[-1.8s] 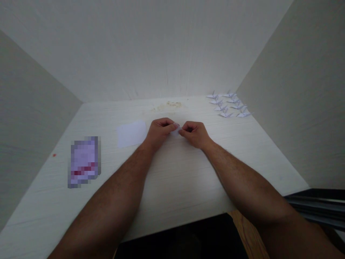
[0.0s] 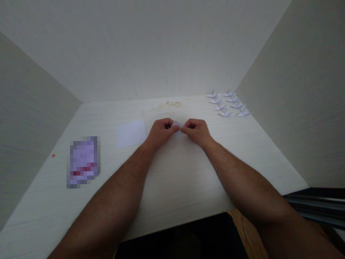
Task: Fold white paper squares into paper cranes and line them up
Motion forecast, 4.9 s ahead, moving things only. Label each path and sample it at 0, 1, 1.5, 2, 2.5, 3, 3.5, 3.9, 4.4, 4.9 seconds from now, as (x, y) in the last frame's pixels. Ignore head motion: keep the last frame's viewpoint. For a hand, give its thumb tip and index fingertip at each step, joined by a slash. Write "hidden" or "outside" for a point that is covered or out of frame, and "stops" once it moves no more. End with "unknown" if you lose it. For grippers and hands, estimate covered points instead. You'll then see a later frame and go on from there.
right hand: (181, 128)/(185, 131) (180, 127)/(184, 129) (179, 127)/(184, 129) (179, 127)/(185, 128) (178, 127)/(185, 128) (181, 125)/(184, 129) (182, 123)/(184, 129) (182, 124)/(189, 122) stops

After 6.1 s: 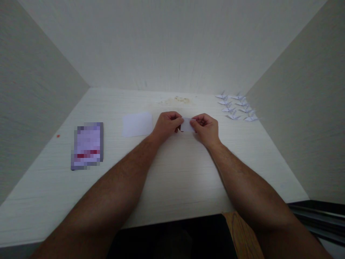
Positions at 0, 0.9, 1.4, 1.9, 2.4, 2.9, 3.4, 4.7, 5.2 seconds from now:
right hand: (191, 121)/(192, 121) (189, 123)/(188, 120) (189, 126)/(188, 125) (189, 127)/(187, 126) (189, 123)/(191, 123) (190, 126)/(188, 125) (190, 126)/(189, 125) (188, 123)/(187, 119) (190, 121)/(189, 118)

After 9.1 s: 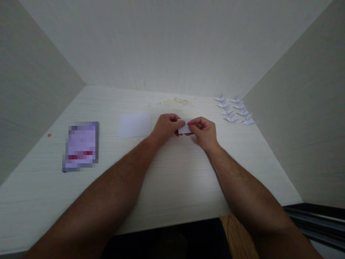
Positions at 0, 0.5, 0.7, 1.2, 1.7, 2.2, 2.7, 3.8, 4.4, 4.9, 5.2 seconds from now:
left hand: (185, 123)/(182, 126) (185, 121)/(182, 125) (185, 122)/(182, 125) (186, 122)/(183, 126) (186, 122)/(183, 126) (188, 124)/(183, 127) (188, 124)/(183, 127) (185, 124)/(184, 128) (186, 124)/(183, 128) (189, 129)/(183, 132) (189, 131)/(182, 133)
right hand: (188, 125)/(189, 125) (186, 126)/(190, 120) (186, 126)/(189, 121) (185, 126)/(191, 118) (186, 122)/(188, 126) (187, 122)/(190, 127) stops

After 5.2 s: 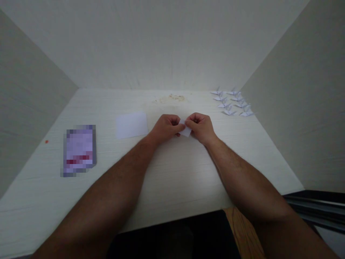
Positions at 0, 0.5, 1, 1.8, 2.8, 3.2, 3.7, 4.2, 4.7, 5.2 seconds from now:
small folded white paper: (185, 128) (188, 126) (186, 128) (187, 127) (180, 118) (181, 117) (180, 117) (181, 120) (182, 121) (184, 121)
left hand: (185, 127)/(179, 130) (185, 126)/(181, 129) (185, 127)/(178, 131) (184, 126)/(180, 128) (181, 117)/(172, 122) (181, 120)/(176, 120) (180, 120)/(176, 122) (182, 123)/(178, 125) (182, 124)/(179, 126) (182, 128)/(180, 126)
right hand: (185, 122)/(188, 124) (188, 119)/(192, 121) (185, 122)/(188, 124) (186, 120)/(189, 123) (185, 119)/(188, 118) (188, 116)/(188, 118) (185, 119)/(189, 117) (185, 120)/(187, 117) (185, 122)/(188, 122) (190, 124)/(192, 121)

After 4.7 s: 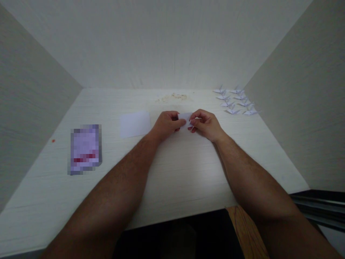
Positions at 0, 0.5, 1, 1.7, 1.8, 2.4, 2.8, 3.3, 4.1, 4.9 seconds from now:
left hand: (185, 123)/(182, 125) (185, 127)/(183, 124) (186, 130)/(187, 123) (185, 131)/(187, 125) (185, 131)/(187, 126) (185, 130)/(186, 125) (185, 130)/(186, 126) (185, 130)/(186, 126) (184, 130)/(185, 125) (188, 127)/(186, 128)
right hand: (189, 121)/(191, 120) (193, 122)/(195, 120) (194, 122)/(196, 120) (192, 122)/(194, 120) (192, 121)/(194, 121) (192, 120)/(194, 120) (191, 119)/(194, 120) (191, 120)/(195, 120) (191, 119)/(196, 118) (191, 118)/(198, 115)

